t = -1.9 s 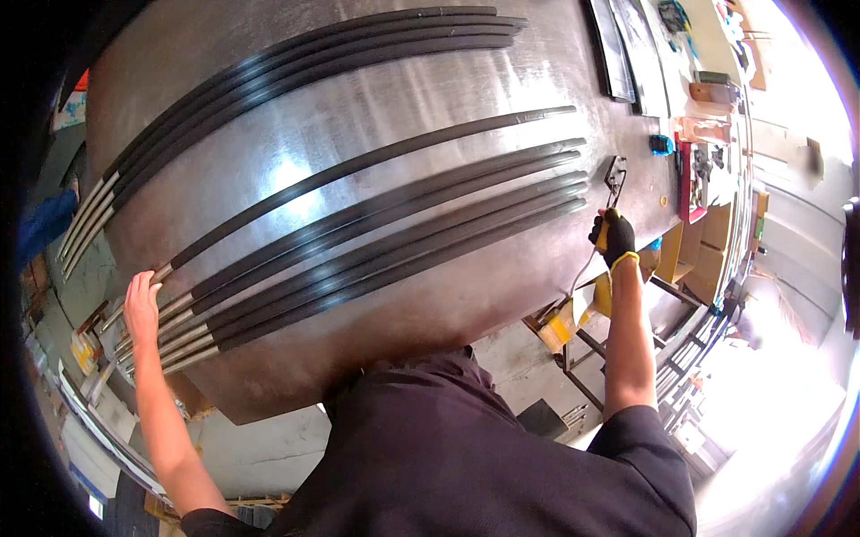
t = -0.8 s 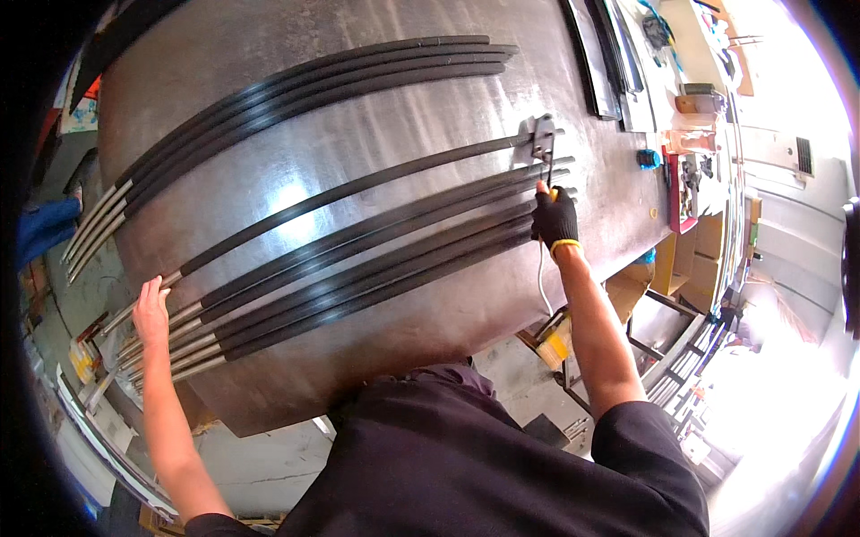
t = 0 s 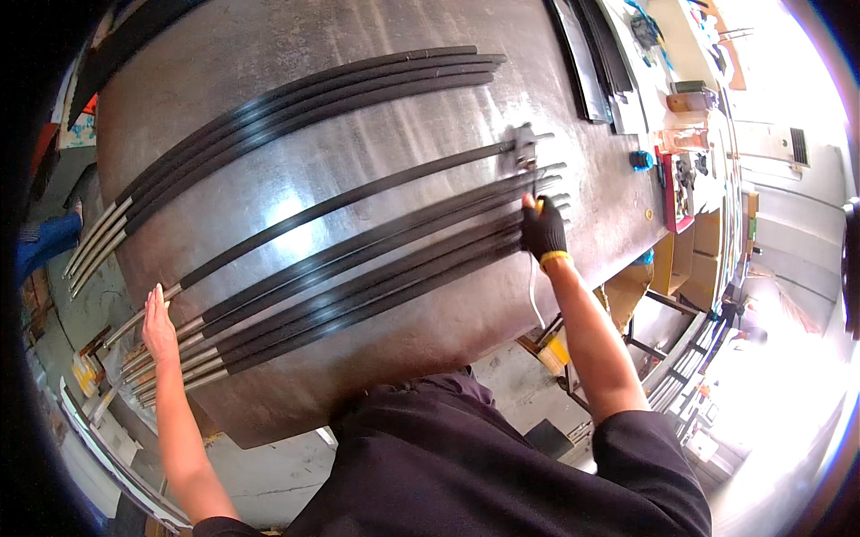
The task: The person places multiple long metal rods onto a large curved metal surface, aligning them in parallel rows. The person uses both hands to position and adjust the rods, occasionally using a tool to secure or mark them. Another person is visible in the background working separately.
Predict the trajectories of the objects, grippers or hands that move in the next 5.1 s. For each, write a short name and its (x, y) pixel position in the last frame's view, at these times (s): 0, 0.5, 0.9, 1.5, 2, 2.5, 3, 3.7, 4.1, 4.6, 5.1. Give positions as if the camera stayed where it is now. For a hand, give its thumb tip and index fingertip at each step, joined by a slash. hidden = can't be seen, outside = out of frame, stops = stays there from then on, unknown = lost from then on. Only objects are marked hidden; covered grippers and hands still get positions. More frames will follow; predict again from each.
yellow-handled corded heating tool: (532, 175) (538, 176) (517, 175) (549, 170) (595, 195) stops
black-sleeved metal rod: (325, 207) (324, 205) (324, 207) (328, 205) (323, 212) (311, 207) (284, 234) (329, 243) stops
black-sleeved metal rod: (284, 128) (284, 128) (284, 128) (284, 128) (284, 128) (284, 128) (284, 128) (262, 142) (272, 172) (321, 212) (318, 197)
left hand: (163, 301)/(156, 283) (163, 300)/(155, 280) (163, 301)/(155, 283) (164, 301)/(156, 284) (165, 303)/(157, 285) (158, 277)/(136, 266) (170, 293)/(146, 283) (161, 233)/(133, 223) (139, 264)/(126, 247) (182, 290)/(173, 277) (181, 282)/(173, 263)
right hand: (522, 199)/(528, 213) (520, 199)/(527, 210) (522, 197)/(531, 207) (532, 190)/(540, 201) (589, 195)/(583, 209) (491, 110)/(514, 81) (503, 130)/(525, 103) (342, 139)/(352, 88) (351, 151)/(348, 137) (420, 183)/(418, 170) (578, 224)/(594, 225)

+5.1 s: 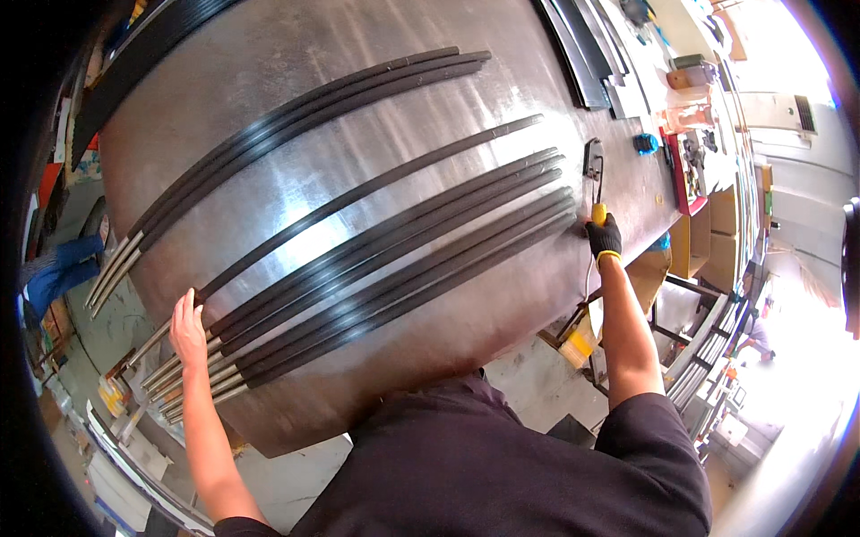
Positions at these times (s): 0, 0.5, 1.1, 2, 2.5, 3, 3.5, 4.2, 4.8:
yellow-handled corded heating tool: (597, 185) (554, 162) (499, 162) (508, 159) (504, 159) (527, 154) (599, 211) (584, 200) (556, 181)
black-sleeved metal rod: (322, 212) (317, 216) (316, 218) (311, 215) (315, 214) (322, 206) (323, 216) (273, 198) (282, 259)
left hand: (199, 302)/(190, 285) (188, 313)/(181, 301) (192, 312)/(185, 302) (189, 306)/(182, 290) (188, 306)/(181, 288) (186, 304)/(178, 285) (189, 308)/(175, 292) (164, 253)/(131, 258) (195, 320)/(170, 306)
right hand: (589, 217)/(605, 217) (554, 196)/(558, 201) (518, 189)/(533, 199) (514, 183)/(528, 193) (507, 184)/(522, 195) (513, 179)/(525, 189) (591, 216)/(604, 217) (459, 59)/(480, 28) (484, 135)/(498, 101)

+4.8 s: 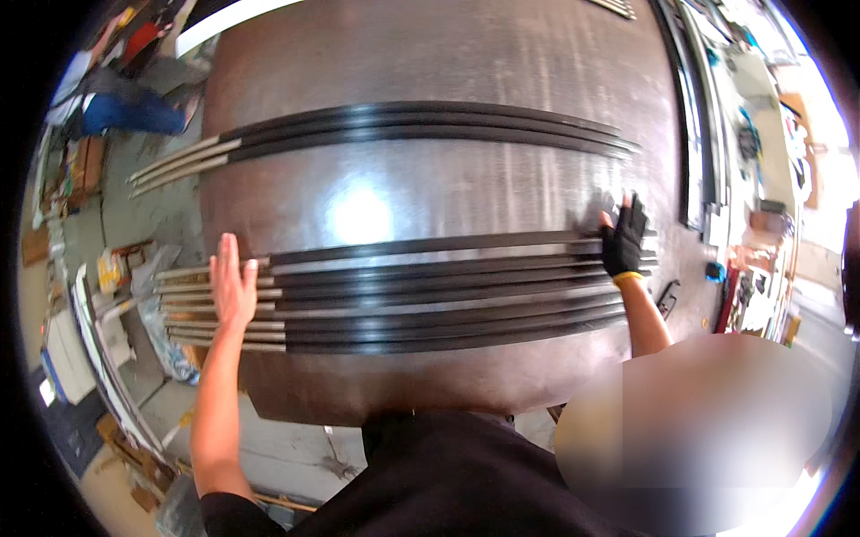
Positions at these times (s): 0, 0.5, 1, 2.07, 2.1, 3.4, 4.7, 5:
yellow-handled corded heating tool: (668, 295) (668, 295) (668, 295) (661, 318) (663, 318) (640, 242) (639, 237) (652, 239)
black-sleeved metal rod: (390, 248) (441, 246) stops
black-sleeved metal rod: (383, 132) (409, 140) (411, 179) (421, 197) stops
left hand: (252, 261)/(229, 233) (258, 171)/(233, 146) (219, 205)/(217, 191) (250, 229)/(246, 205) (250, 229)/(245, 206) (255, 230)/(249, 215) (247, 226)/(249, 204) (250, 225)/(250, 204)
right hand: (602, 215)/(625, 191) (494, 157)/(524, 115) (509, 186)/(511, 175) (637, 333)/(639, 332) (639, 332)/(639, 330) (613, 256)/(620, 267) (608, 252)/(615, 257) (614, 248)/(622, 253)

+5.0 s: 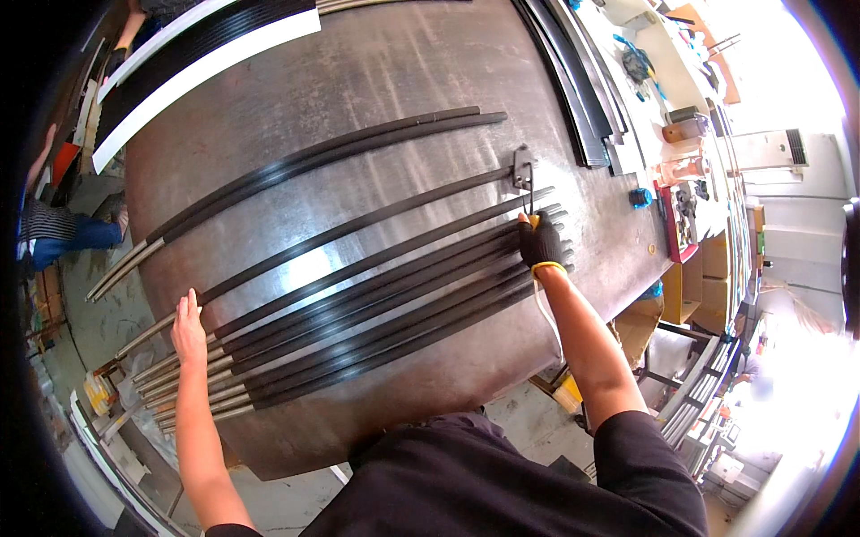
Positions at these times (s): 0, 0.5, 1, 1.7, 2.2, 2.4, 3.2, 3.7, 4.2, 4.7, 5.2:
yellow-handled corded heating tool: (527, 192) (529, 196) (599, 247) (591, 247) (582, 247) (578, 248) (578, 248) (578, 248) (578, 248) (593, 258) (578, 218)
black-sleeved metal rod: (331, 235) (334, 237) (326, 247) (292, 245) (262, 266) (291, 278) (335, 268) stops
black-sleeved metal rod: (296, 168) (296, 168) (296, 168) (296, 168) (296, 168) (296, 168) (291, 197) (315, 226) (333, 249) stops
left hand: (195, 310)/(190, 292) (198, 313)/(190, 299) (201, 315)/(192, 301) (191, 270)/(161, 262) (201, 272)/(170, 266) (210, 317)/(192, 304) (184, 279)/(164, 256) (181, 296)/(174, 285) (199, 318)/(193, 304) (209, 313)/(200, 299) (211, 312)/(200, 304)
right hand: (517, 216)/(530, 218) (526, 223)/(540, 224) (592, 255)/(585, 272) (487, 144)/(499, 114) (496, 145)/(507, 117) (509, 182)/(522, 156) (367, 195)/(365, 155) (401, 202)/(399, 189) (552, 240)/(580, 225) (583, 265)/(585, 268) (569, 237)/(572, 240)

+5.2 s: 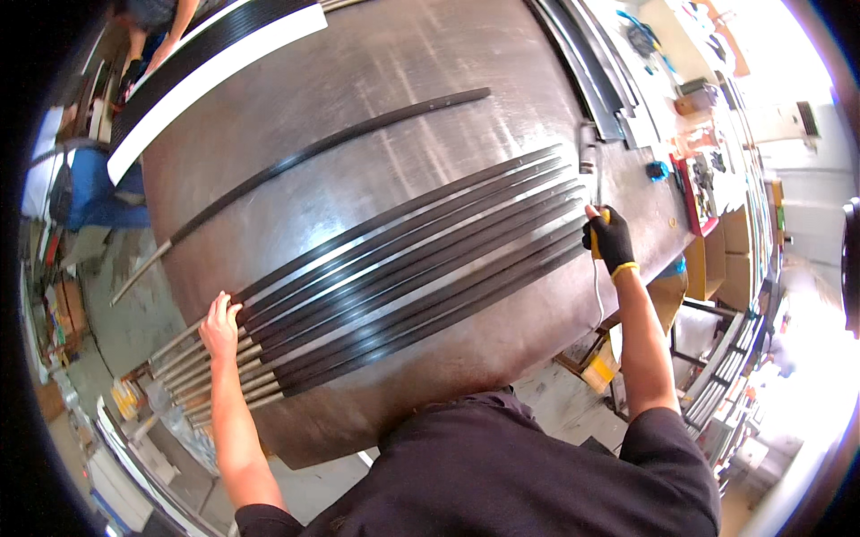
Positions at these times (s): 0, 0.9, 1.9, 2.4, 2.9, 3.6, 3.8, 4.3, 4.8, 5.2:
yellow-handled corded heating tool: (593, 185) (532, 130) (544, 163) (543, 161) (541, 166) (541, 159) (533, 159) (549, 176) (607, 198) (607, 198)
black-sleeved metal rod: (349, 236) (346, 229) (351, 225) (350, 222) (349, 218) (349, 218) (348, 222) (348, 224) (357, 220) (346, 198)
left hand: (237, 305)/(225, 297) (233, 297)/(224, 286) (232, 295)/(224, 282) (233, 295)/(225, 282) (230, 290)/(224, 274) (231, 293)/(224, 277) (233, 296)/(225, 280) (231, 298)/(224, 283) (235, 293)/(217, 273) (212, 254)/(182, 244)
right hand: (587, 209)/(591, 212) (532, 162)/(537, 166) (545, 188)/(556, 191) (542, 192)/(554, 190) (540, 191)/(551, 190) (539, 183)/(551, 187) (542, 182)/(555, 181) (558, 203)/(568, 195) (560, 179)/(573, 157) (483, 104)/(502, 73)

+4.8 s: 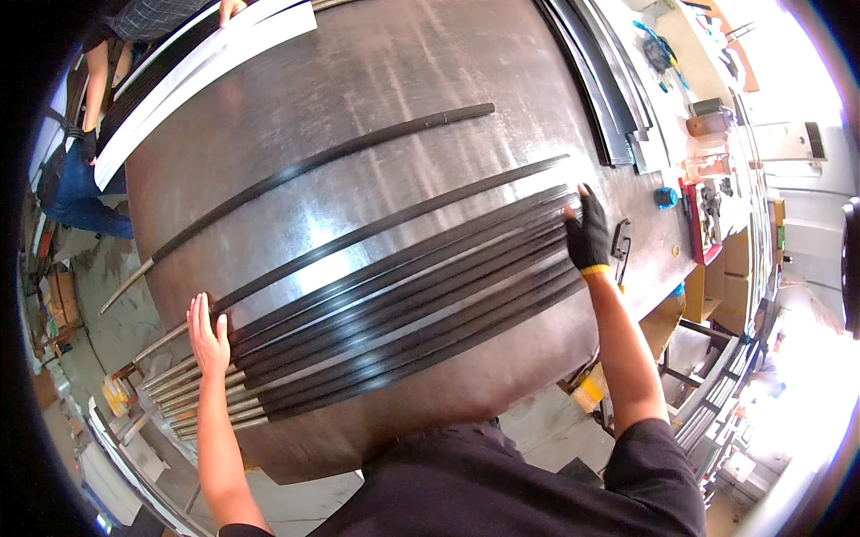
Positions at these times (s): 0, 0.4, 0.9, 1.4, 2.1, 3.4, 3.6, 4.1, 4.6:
yellow-handled corded heating tool: (622, 252) (622, 252) (622, 252) (622, 252) (622, 252) (514, 189) (515, 178) (507, 188) (502, 179)
black-sleeved metal rod: (347, 240) (333, 225) (316, 260) (337, 270) stops
black-sleeved metal rod: (285, 176) (285, 176) (285, 176) (284, 180) (314, 211) (319, 222) (320, 223) hidden hidden
left hand: (220, 315)/(201, 293) (196, 274)/(166, 262) (216, 308)/(188, 298) (171, 263)/(157, 240) (208, 285)/(186, 260) unknown
right hand: (566, 210)/(582, 187) (488, 122)/(511, 88) (512, 157)/(532, 127) (365, 161)/(355, 130) (418, 174)/(417, 160) (520, 223)/(533, 220) (523, 200)/(536, 207) (515, 213)/(530, 219) (511, 203)/(530, 207)

